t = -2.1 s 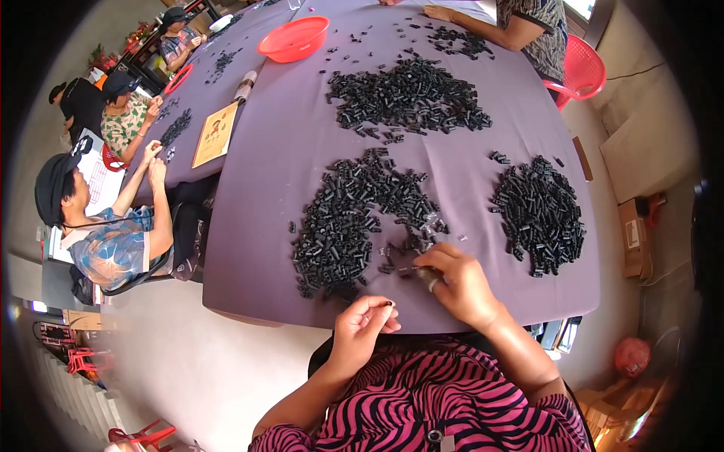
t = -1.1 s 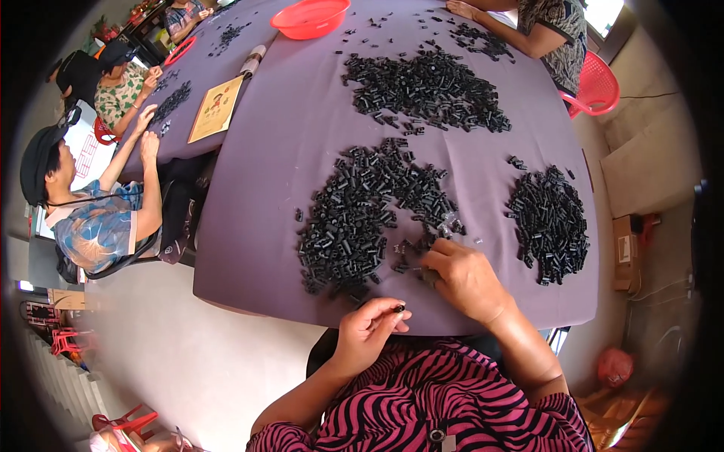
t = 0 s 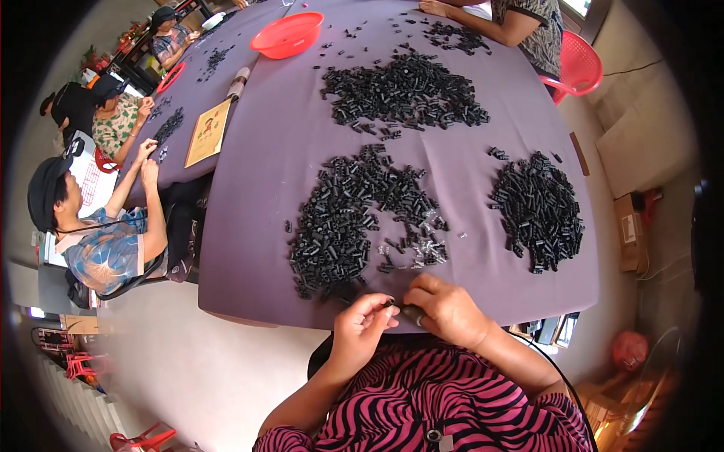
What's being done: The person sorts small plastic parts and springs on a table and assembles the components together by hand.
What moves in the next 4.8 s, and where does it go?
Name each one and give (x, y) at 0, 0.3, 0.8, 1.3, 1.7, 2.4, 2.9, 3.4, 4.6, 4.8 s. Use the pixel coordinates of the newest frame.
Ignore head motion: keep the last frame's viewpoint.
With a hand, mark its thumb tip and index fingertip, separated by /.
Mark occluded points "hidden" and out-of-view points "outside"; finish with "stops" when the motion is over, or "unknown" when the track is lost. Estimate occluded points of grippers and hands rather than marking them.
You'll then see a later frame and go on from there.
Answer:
small black plastic part: (390, 303) (393, 308) (417, 341) (422, 371) (415, 357) (418, 354) hidden hidden hidden (418, 344)
left hand: (388, 311)/(389, 299) (391, 315)/(394, 303) (410, 340)/(417, 341) (417, 370)/(420, 378) (407, 356)/(416, 358) (411, 357)/(422, 356) (415, 343)/(428, 337) (420, 345)/(434, 341) (414, 365)/(429, 361) (400, 346)/(405, 337)
right hand: (422, 316)/(409, 299) (414, 315)/(404, 302) (430, 349)/(421, 341) (435, 376)/(423, 372) (430, 365)/(416, 359) (432, 361)/(417, 357) (419, 364)/(412, 335) (423, 363)/(421, 336) (417, 379)/(412, 354) (431, 347)/(426, 323)

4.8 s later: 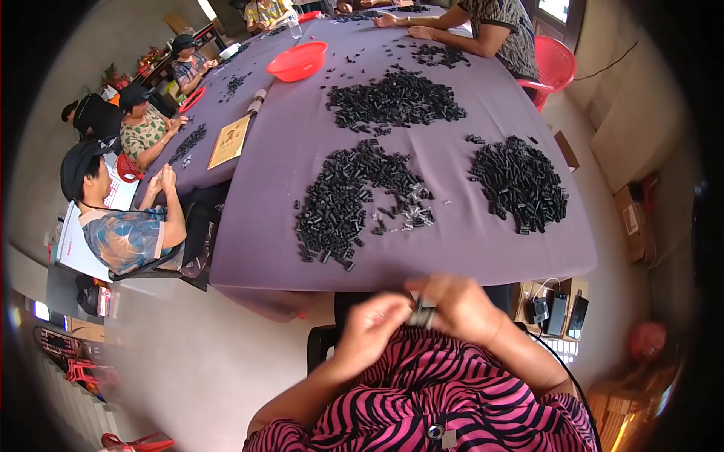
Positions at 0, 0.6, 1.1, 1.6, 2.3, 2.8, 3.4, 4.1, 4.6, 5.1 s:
pile of black plastic tubes: (344, 198) (350, 187) (358, 182) (359, 185) (346, 192) stops
small heap of springs and black bits: (406, 215) (411, 210) (389, 213) (393, 212) (398, 213) stops
left hand: (396, 302)/(401, 295) (357, 247)/(311, 202) (341, 201)/(339, 189) (348, 195)/(344, 192) (404, 216)/(399, 214) (367, 223)/(360, 208) (326, 251)/(322, 242) (372, 260)/(368, 254) (418, 304)/(417, 302) (391, 226)/(388, 220)
right hand: (428, 306)/(420, 276) (418, 233)/(430, 183) (389, 232)/(388, 206) (398, 229)/(397, 212) (402, 227)/(404, 197) (419, 219)/(420, 194) (508, 210)/(511, 184) (418, 269)/(414, 233) (422, 313)/(414, 284) (482, 231)/(487, 202)

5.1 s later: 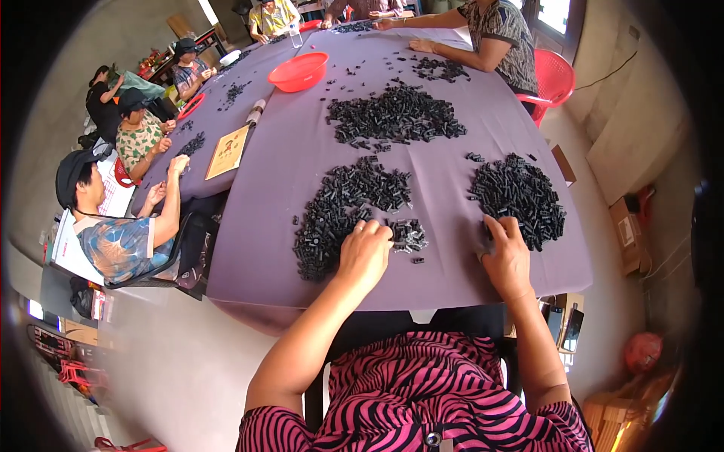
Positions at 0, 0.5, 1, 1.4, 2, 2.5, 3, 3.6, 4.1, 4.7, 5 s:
small black plastic part: hidden hidden hidden hidden hidden hidden hidden (413, 281) (417, 314) stops
left hand: (390, 244)/(387, 238) (379, 250)/(375, 248) (375, 268)/(375, 257) (374, 278)/(373, 271) (378, 277)/(377, 270) (405, 253)/(406, 239) (440, 259)/(439, 252) (404, 280)/(409, 274) (419, 321)/(420, 315) (417, 322)/(417, 314) (410, 319)/(417, 315)
right hand: (480, 250)/(486, 222) (432, 269)/(420, 252) (402, 268)/(395, 250) (427, 277)/(416, 264) (400, 263)/(399, 253) (457, 271)/(453, 259) (467, 254)/(467, 248) (437, 293)/(432, 284) (434, 315)/(423, 306) (437, 320)/(424, 312) (431, 320)/(417, 310)

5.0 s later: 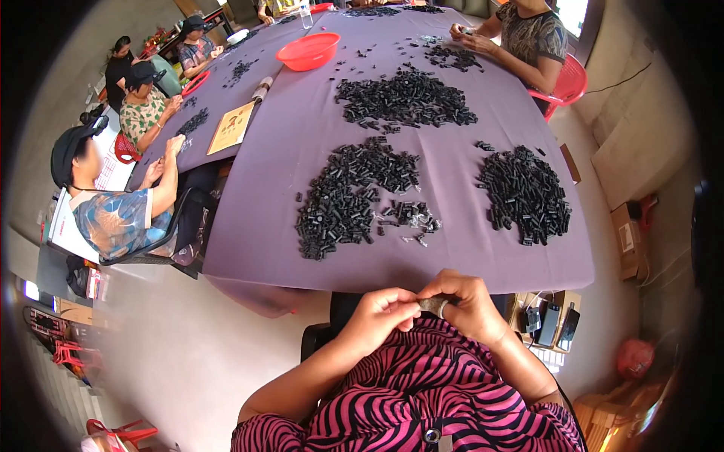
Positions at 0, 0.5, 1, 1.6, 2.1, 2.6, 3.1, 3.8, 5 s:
small black plastic part: (417, 301) (384, 279) (384, 280) (413, 323) (418, 302) (423, 318) (425, 325) hidden hidden
left hand: (411, 304)/(418, 301) (376, 283)/(383, 281) (377, 284)/(384, 281) (403, 315)/(414, 322) (409, 309)/(416, 310) (416, 323)/(420, 318) (417, 322)/(431, 325) (338, 262)/(325, 243) (361, 248)/(352, 231)
right hand: (432, 307)/(419, 296) (392, 242)/(390, 231) (395, 270)/(388, 260) (430, 324)/(415, 317) (442, 315)/(418, 277) (414, 334)/(413, 289) (407, 343)/(413, 306) (480, 247)/(488, 221) (487, 248)/(490, 226)

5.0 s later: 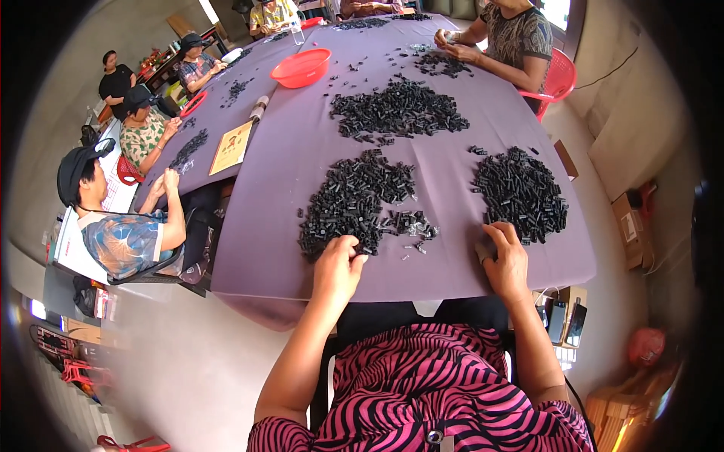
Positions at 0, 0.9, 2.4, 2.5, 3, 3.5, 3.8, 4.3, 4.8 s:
small black plastic part: hidden hidden (408, 279) (414, 295) (422, 329) (398, 282) (396, 280) (410, 286) (416, 299)
left hand: (363, 259)/(353, 243) (370, 261)/(367, 247) (404, 287)/(404, 278) (409, 298)/(410, 288) (416, 335)/(425, 330) (389, 284)/(397, 285) (387, 281)/(395, 283) (402, 288)/(410, 288) (412, 305)/(415, 303)
right hand: (485, 250)/(487, 228) (412, 258)/(412, 254) (420, 292)/(417, 278) (422, 300)/(421, 291) (425, 335)/(423, 322) (427, 246)/(421, 241) (420, 246)/(416, 244) (426, 286)/(420, 275) (423, 309)/(421, 298)

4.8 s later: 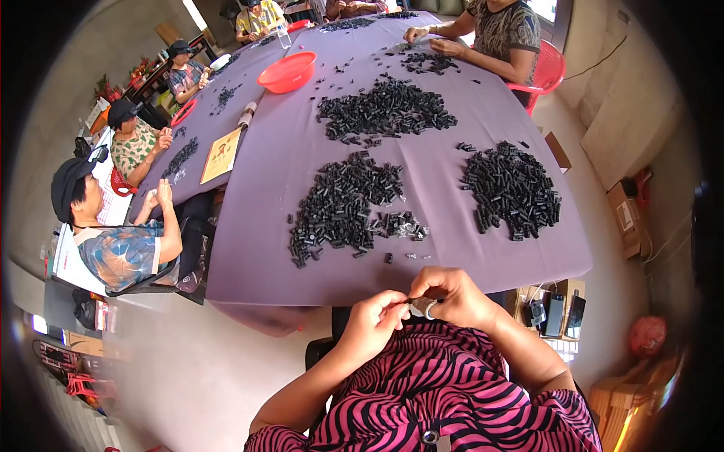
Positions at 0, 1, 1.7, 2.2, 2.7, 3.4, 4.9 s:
small black plastic part: (408, 301) (419, 310) (412, 305) (442, 277) hidden hidden hidden
small heap of springs and black bits: (399, 226) (399, 226) (399, 226) (399, 226) (399, 226) (386, 224) (403, 242)
left hand: (404, 306)/(408, 304) (414, 312)/(420, 312) (414, 311)/(421, 317) (397, 302)/(403, 294) (395, 264)/(389, 243) (378, 255)/(370, 237) (374, 258)/(370, 244)
right hand: (416, 310)/(413, 299) (415, 327)/(411, 295) (407, 328)/(421, 308) (442, 288)/(443, 274) (441, 263)/(444, 236) (399, 247)/(394, 230) (415, 224)/(406, 206)

